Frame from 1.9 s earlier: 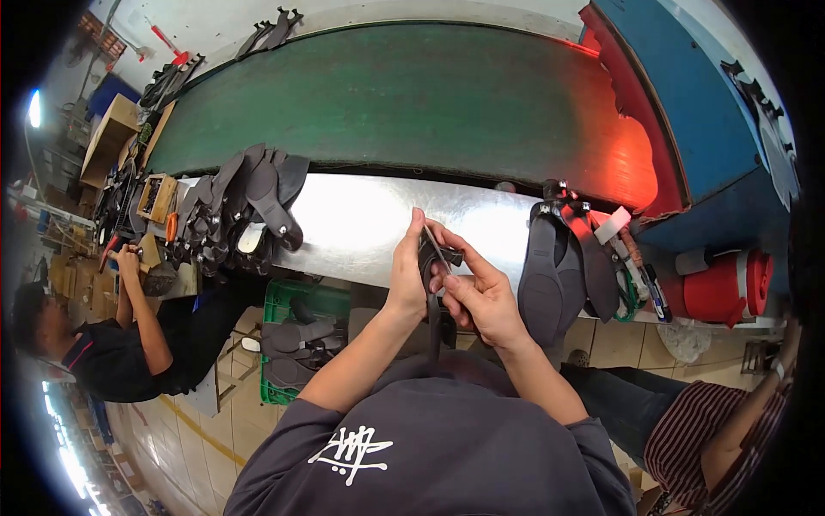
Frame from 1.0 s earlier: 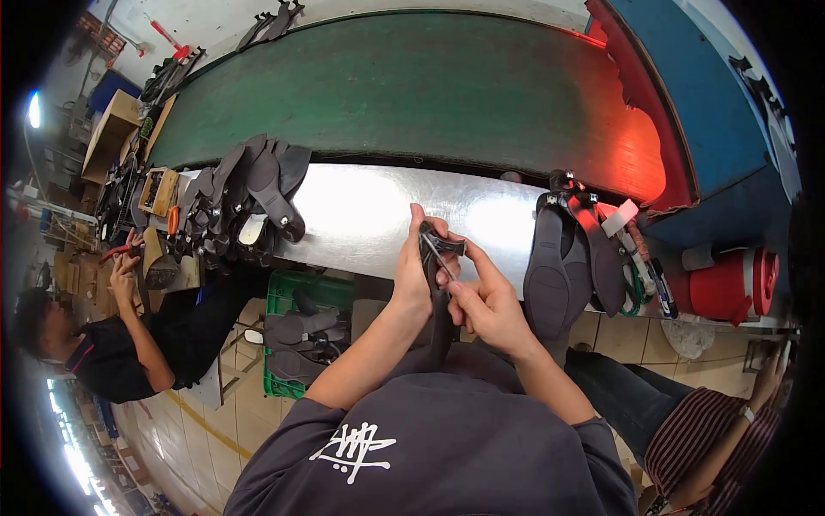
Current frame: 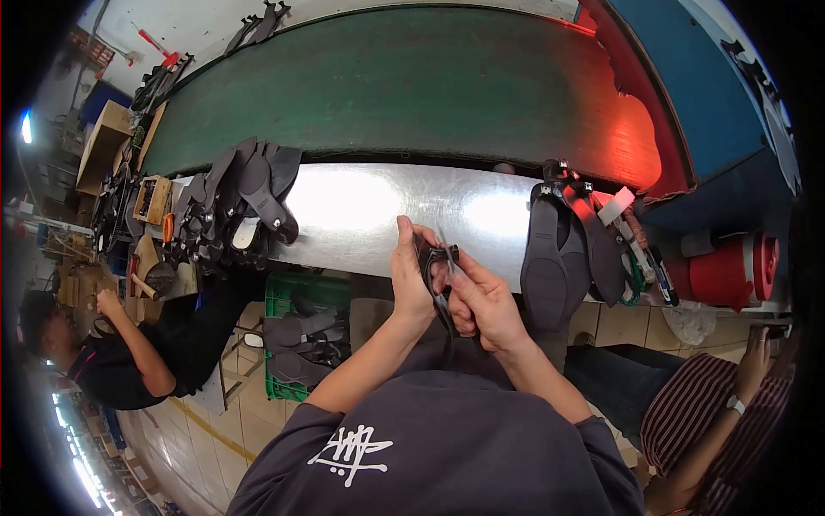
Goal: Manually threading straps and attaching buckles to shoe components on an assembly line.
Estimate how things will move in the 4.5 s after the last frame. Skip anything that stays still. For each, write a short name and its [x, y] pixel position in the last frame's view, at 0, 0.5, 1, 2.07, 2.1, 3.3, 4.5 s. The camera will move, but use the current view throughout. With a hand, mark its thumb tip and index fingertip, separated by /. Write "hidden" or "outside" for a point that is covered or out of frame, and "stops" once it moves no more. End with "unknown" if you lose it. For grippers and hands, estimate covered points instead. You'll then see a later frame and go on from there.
thin metal blade tool with wooden handle: [451, 264] [430, 280] [566, 227] [541, 210] [538, 207] hidden [530, 251]
black heeled shoe sole: [438, 297] [429, 297] [225, 128] [202, 178] stops
black heeled shoe sole: hidden hidden hidden hidden hidden [434, 283] [466, 290]
black heeled shoe sole: [547, 258] [547, 258] [547, 258] [511, 274] [509, 271] [507, 250] [507, 250]
left hand: [396, 222]/[432, 246] [389, 218]/[424, 245] [138, 163]/[151, 128] [191, 240]/[180, 208] [191, 238]/[179, 205] [436, 187]/[437, 159] [462, 214]/[484, 237]
right hand: [457, 277]/[444, 250] [442, 293]/[443, 285] [559, 235]/[557, 220] [535, 243]/[549, 218] [532, 241]/[545, 217] [718, 471]/[699, 482] [523, 262]/[504, 255]

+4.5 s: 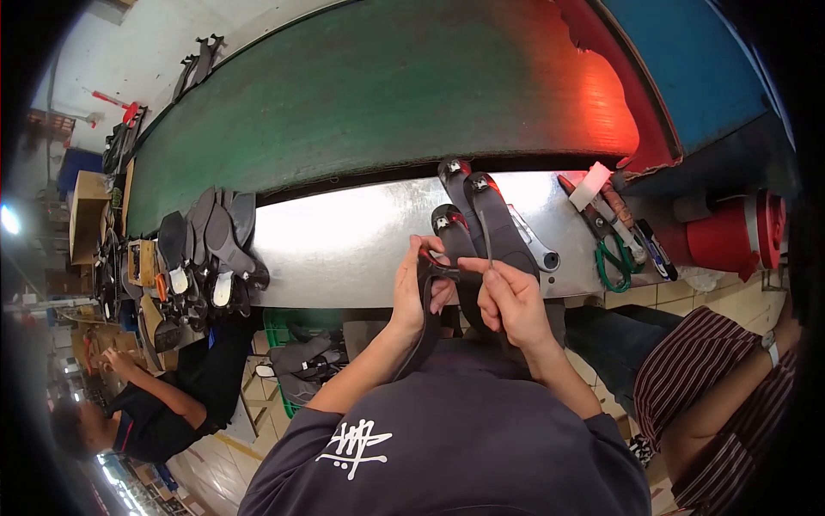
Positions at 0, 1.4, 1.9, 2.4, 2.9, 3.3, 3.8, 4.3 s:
thin metal blade tool with wooden handle: [491, 262] hidden [437, 283] [456, 259] [415, 282] [386, 349] [433, 257] [457, 268]
black heeled shoe sole: [428, 316] [451, 257] [464, 261] [472, 262] [447, 273] [447, 254] [431, 220] [440, 222]
left hand: [410, 237]/[440, 254] [381, 207]/[415, 230] [384, 220]/[411, 243] [377, 224]/[402, 257] [355, 227]/[378, 266] [337, 218]/[364, 250] [341, 226]/[396, 235] [401, 255]/[405, 244]
right hand: [484, 276]/[464, 270] [516, 274]/[505, 252] [454, 297]/[452, 247] [460, 272]/[447, 253] [432, 296]/[434, 292] [405, 356]/[405, 356] [400, 287]/[404, 253] [438, 272]/[436, 244]

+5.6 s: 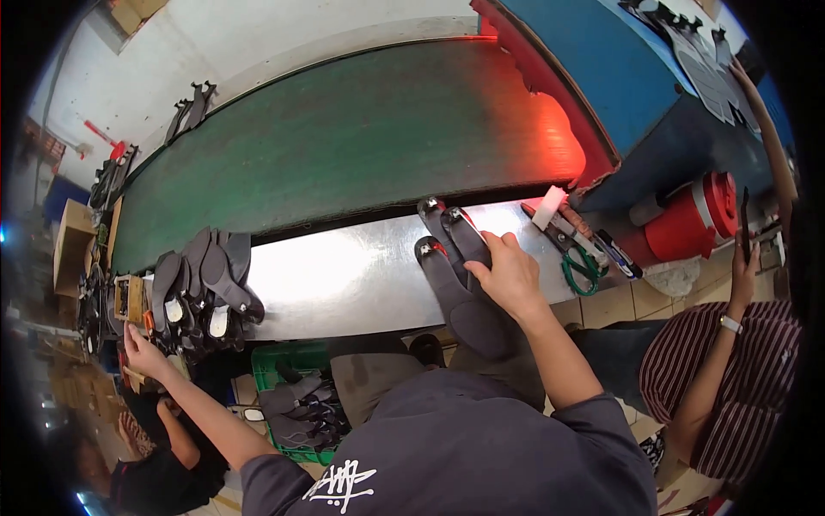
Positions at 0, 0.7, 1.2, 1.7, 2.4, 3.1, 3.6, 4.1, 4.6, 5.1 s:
thin metal blade tool with wooden handle: [478, 235] [518, 238] [534, 239] [521, 262] [528, 264] [457, 304] [449, 303] [469, 289] [446, 302] [459, 290]
black heeled shoe sole: [472, 249] [499, 265] [499, 265] [497, 262] [492, 273] [481, 289] [484, 298] [460, 290] [470, 293] [476, 263]
black heeled shoe sole: [458, 298] [458, 298] [454, 286] [444, 273] [431, 284] stops
left hand: [129, 325]/[129, 323] [450, 295]/[443, 279] [420, 238]/[414, 227] [432, 210]/[428, 192] [415, 233]/[424, 214] [409, 246]/[424, 265] [406, 252]/[420, 271] [413, 248]/[422, 275] [399, 247]/[414, 283] [379, 225]/[414, 247]
right hand: [472, 266]/[488, 237] [519, 255]/[524, 236] [535, 251]/[542, 229] [510, 286]/[522, 266] [511, 286]/[515, 271] [472, 320]/[471, 264] [461, 315]/[454, 279] [470, 297]/[456, 285] [459, 312]/[463, 311] [455, 309]/[448, 266]

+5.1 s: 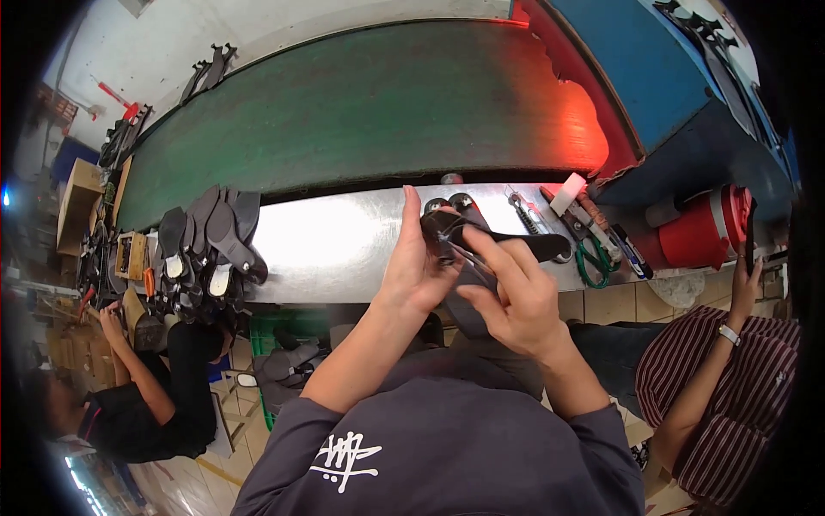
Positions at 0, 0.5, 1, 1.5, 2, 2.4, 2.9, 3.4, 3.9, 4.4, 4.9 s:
thin metal blade tool with wooden handle: [480, 264] [489, 215] [425, 285] [439, 290] [433, 289] [421, 306] [433, 280] [450, 274] [471, 272] [504, 230] [514, 242]
black heeled shoe sole: [496, 243] [417, 264] [407, 312] [413, 325] [412, 317] [413, 318] [420, 311] [425, 317] [433, 316] [348, 255] [197, 221]
left hand: [404, 190]/[437, 216] [375, 167]/[438, 184] [392, 222]/[421, 248] [399, 237]/[422, 265] [379, 236]/[411, 257] [389, 237]/[416, 262] [389, 225]/[424, 251] [404, 231]/[427, 255] [415, 234]/[434, 259] [296, 261]/[304, 196] [166, 278]/[161, 268]
right hand: [473, 284]/[473, 238] [438, 247]/[434, 190] [435, 296]/[434, 250] [445, 294]/[426, 274] [440, 299]/[445, 300] [432, 318]/[445, 314] [436, 300]/[433, 254] [455, 277]/[437, 260] [441, 283]/[445, 264] [509, 223]/[477, 213] [506, 246]/[507, 239]

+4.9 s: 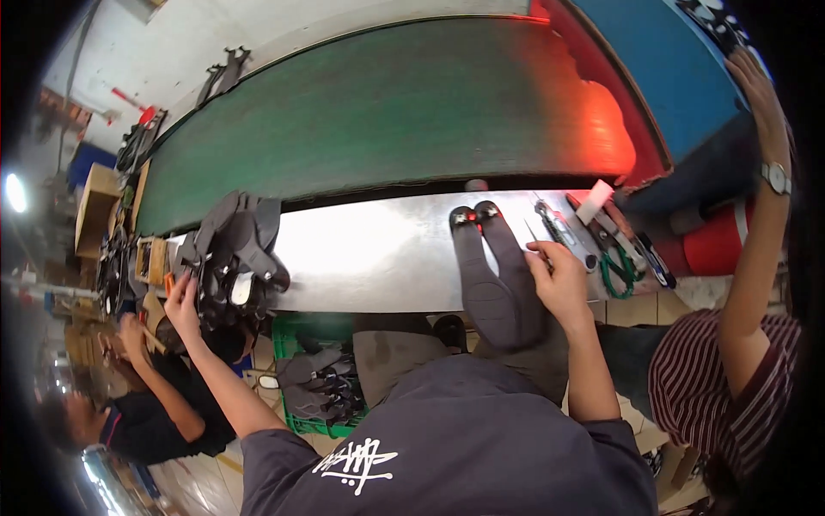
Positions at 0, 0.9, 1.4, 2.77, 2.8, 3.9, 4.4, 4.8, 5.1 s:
thin metal blade tool with wooden handle: [541, 252] [557, 238] [514, 290] [470, 299] [470, 299] [515, 245] [533, 218] [513, 236] [508, 263]
black heeled shoe sole: [512, 264] [531, 251] [515, 280] [530, 294] [530, 293] [509, 326] [488, 308] [476, 324] [466, 332]
left hand: [189, 282]/[184, 272] [465, 189]/[499, 198] [482, 216]/[490, 239] [453, 229]/[452, 254] [453, 229]/[453, 254] [504, 235]/[522, 237] [469, 200]/[510, 219] [483, 228]/[505, 245] [474, 234]/[492, 250]
right hand: [533, 256]/[534, 248] [547, 263]/[557, 249] [522, 306]/[524, 260] [480, 311]/[489, 315] [479, 313]/[488, 316] [504, 266]/[496, 236] [505, 228]/[495, 204] [494, 255]/[497, 231] [519, 272]/[504, 231]

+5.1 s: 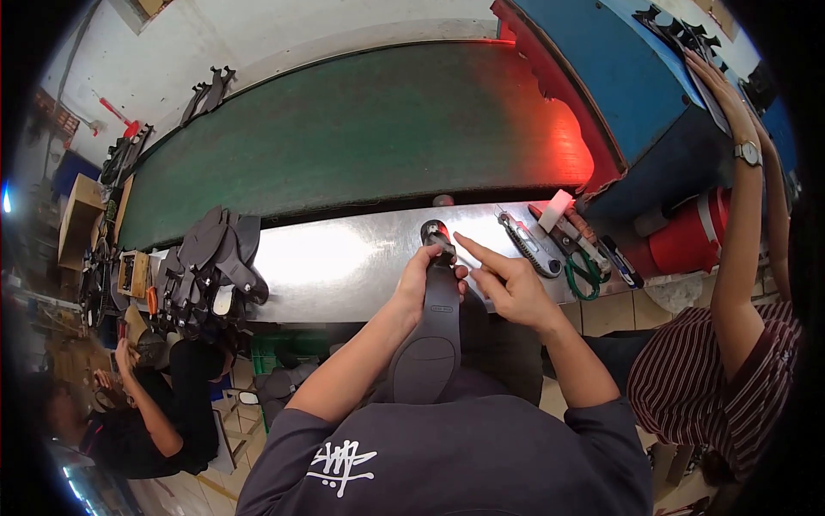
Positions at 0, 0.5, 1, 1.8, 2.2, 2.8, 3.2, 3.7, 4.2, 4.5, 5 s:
thin metal blade tool with wooden handle: [467, 266] [475, 275] [465, 273] [464, 260] [442, 287] [407, 328] [785, 176] [729, 444] [713, 476] [706, 474] [652, 249]
black heeled shoe sole: [433, 335] [439, 338] [427, 317] [433, 322] [426, 327] [398, 294] [369, 282] [332, 306] [274, 261] [199, 230] [184, 257]
left hand: [436, 244]/[454, 258] [456, 258]/[474, 279] [419, 204]/[456, 232] [400, 239]/[443, 246] [405, 238]/[442, 254] [371, 220]/[405, 232] [318, 194]/[367, 200] [242, 269]/[277, 235] [255, 285]/[248, 261] [191, 283]/[179, 269] [178, 295]/[170, 284]
right hand: [478, 274]/[461, 236] [483, 281]/[465, 277] [474, 286]/[475, 231] [459, 276]/[446, 250] [446, 294]/[431, 292] [420, 337]/[427, 335] unknown

